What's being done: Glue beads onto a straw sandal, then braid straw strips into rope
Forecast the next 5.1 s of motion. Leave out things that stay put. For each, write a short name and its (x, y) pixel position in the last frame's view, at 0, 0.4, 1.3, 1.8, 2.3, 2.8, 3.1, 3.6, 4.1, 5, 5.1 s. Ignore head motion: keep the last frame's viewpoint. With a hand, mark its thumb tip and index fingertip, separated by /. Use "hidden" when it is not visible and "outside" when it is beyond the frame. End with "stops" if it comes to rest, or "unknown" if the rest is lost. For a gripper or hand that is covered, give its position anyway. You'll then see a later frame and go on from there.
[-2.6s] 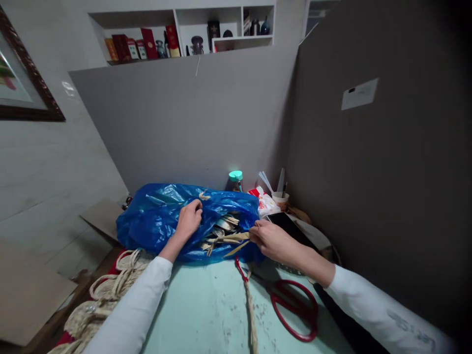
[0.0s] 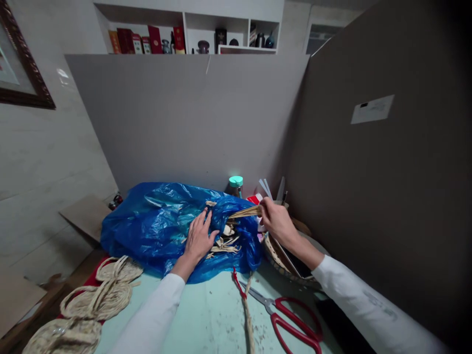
straw strip: (246, 212) (260, 223) (275, 290) (266, 282) (285, 314) (310, 332) (309, 332) (314, 343) (309, 335) (270, 313) (267, 315)
straw strip: hidden hidden hidden hidden hidden hidden hidden hidden (309, 345) (389, 293) (381, 300)
straw strip: hidden hidden hidden (285, 290) (376, 298) outside stops
left hand: (215, 230)/(212, 212) (213, 231)/(212, 213) (296, 310)/(289, 296) (281, 297)/(279, 292) (297, 318)/(287, 306) (325, 348)/(311, 353) (316, 338)/(312, 350) (323, 346)/(312, 349) (312, 330)/(311, 339) (287, 303)/(271, 308) (281, 302)/(270, 309)
right hand: (262, 207)/(259, 209) (294, 226)/(290, 228) (288, 313)/(285, 307) (295, 300)/(296, 307) (418, 342)/(390, 322) (309, 322)/(310, 332) (311, 325)/(306, 330) (325, 340)/(313, 340) (327, 336)/(318, 338) (386, 287)/(390, 306) (379, 294)/(384, 311)

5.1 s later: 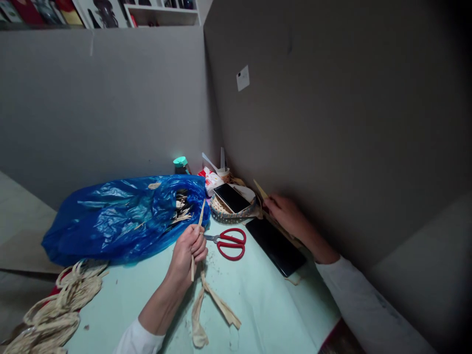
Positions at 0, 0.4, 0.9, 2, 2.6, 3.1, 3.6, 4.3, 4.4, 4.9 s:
braided straw rope: (204, 279) (204, 279) (204, 279) (194, 269) (195, 271) (194, 267) (194, 270) stops
straw strip: (198, 239) (208, 281) (231, 291) (216, 278) (216, 277) (213, 279) (215, 294) (236, 322) (233, 327) (231, 347)
straw strip: (271, 206) (265, 222) stops
left hand: (205, 228)/(202, 236) (216, 259)/(216, 271) (189, 276)/(190, 285) (203, 281)/(200, 284) (204, 285)/(203, 292) (203, 284)/(202, 290) (202, 285)/(206, 288) (202, 281)/(207, 284) (203, 281)/(206, 291) (207, 285)/(209, 310)
right hand: (264, 202)/(268, 210) (221, 237)/(222, 246) (206, 253)/(216, 257) (205, 288)/(217, 291) (208, 285)/(216, 296) (210, 277)/(222, 293) (208, 291)/(215, 295) (208, 291)/(220, 299) (210, 291)/(222, 297) (211, 297)/(218, 307)

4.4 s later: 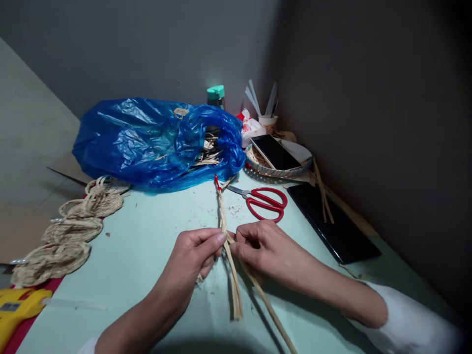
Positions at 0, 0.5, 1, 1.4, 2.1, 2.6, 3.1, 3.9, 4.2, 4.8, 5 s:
straw strip: (264, 297) (257, 316) (248, 321) (209, 318) (218, 315) (201, 317) (183, 319) (191, 325) (189, 326) hidden hidden
left hand: (229, 233)/(230, 245) (231, 238)/(231, 265) (228, 238)/(224, 265) (225, 237)/(231, 250) (221, 246)/(218, 254) (227, 277)/(237, 286) (229, 235)/(231, 241) (228, 243)/(232, 253) (225, 245)/(233, 251) (228, 250)/(227, 247) (227, 252)/(221, 269)
right hand: (236, 246)/(252, 258) (236, 253)/(244, 266) (226, 258)/(228, 263) (225, 238)/(226, 250) (223, 243)/(234, 262) (222, 244)/(225, 267) (227, 244)/(224, 260) (236, 271)/(231, 274) (227, 269)/(228, 276) (228, 246)/(231, 263) (231, 247)/(244, 266)

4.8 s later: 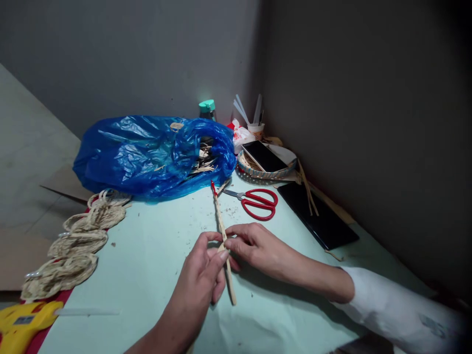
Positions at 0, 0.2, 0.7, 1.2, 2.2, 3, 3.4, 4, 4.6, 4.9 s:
straw strip: (306, 188) (306, 188) (306, 188) (306, 188) (306, 188) (306, 188) (310, 186) (289, 211) (255, 293) (255, 298)
left hand: (228, 246)/(227, 244) (227, 247)/(223, 263) (240, 273)/(240, 289) (230, 237)/(234, 241) unknown
right hand: (227, 242)/(232, 258) (230, 243)/(242, 259) (227, 246)/(239, 265) (227, 244)/(222, 260) (237, 252)/(251, 268) (248, 226)/(270, 239) (314, 178)/(309, 178) (283, 199)/(285, 201) (238, 282)/(258, 286) (243, 285)/(260, 289)

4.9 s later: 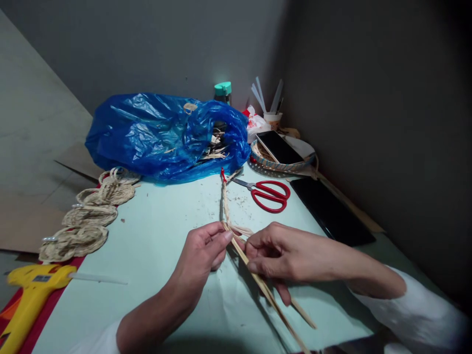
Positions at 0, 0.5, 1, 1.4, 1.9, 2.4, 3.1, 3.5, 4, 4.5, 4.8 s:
straw strip: (262, 285) (252, 300) (237, 295) (234, 294) (284, 307) (293, 301) (312, 277) (308, 303) (246, 239) (227, 281) (211, 317)
left hand: (235, 230)/(243, 238) (241, 237)/(245, 239) (240, 235)/(244, 238) (240, 232)/(238, 243) (241, 234)/(235, 249) (235, 228)/(231, 241) (236, 232)/(235, 238) (236, 230)/(235, 240) (238, 228)/(238, 246) (239, 234)/(242, 243) (239, 236)/(244, 237)
right hand: (252, 271)/(269, 278) (252, 239)/(259, 250) (244, 233)/(244, 237) (240, 240)/(249, 236) (242, 247)/(251, 248) (250, 248)/(260, 254) (252, 238)/(265, 248) (254, 250)/(264, 264) (257, 251)/(262, 260) (232, 271)/(227, 261) (241, 238)/(247, 245)

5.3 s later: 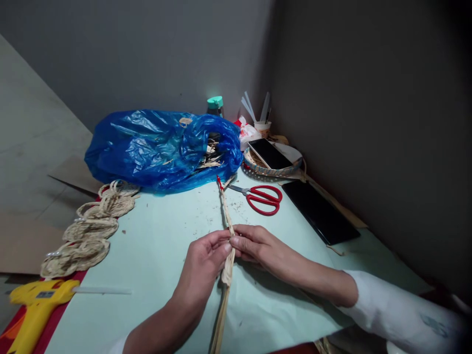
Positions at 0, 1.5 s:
right hand: (229, 240)/(236, 252) (244, 247)/(240, 254)

